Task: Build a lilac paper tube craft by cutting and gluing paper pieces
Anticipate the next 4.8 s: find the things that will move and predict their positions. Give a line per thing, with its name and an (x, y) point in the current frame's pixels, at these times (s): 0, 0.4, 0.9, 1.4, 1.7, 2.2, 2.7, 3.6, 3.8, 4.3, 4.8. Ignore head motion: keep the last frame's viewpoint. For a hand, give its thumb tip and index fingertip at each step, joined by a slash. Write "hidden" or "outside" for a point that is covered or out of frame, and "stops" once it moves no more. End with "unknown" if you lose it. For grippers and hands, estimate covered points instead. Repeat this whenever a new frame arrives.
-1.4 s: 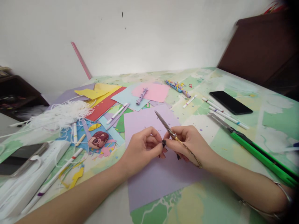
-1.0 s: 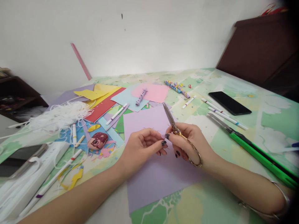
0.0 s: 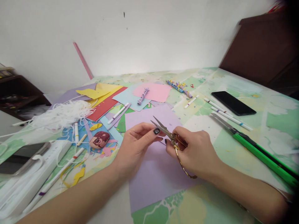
left hand: (159, 130)/(159, 131) (160, 130)/(160, 131) (160, 131)/(160, 131) (159, 130)/(159, 130) (158, 130)/(158, 129) (158, 130)/(158, 128) (156, 130)/(158, 129) (156, 130)/(158, 129) (156, 130)/(157, 129) (155, 128)/(157, 127) (152, 126)/(153, 125)

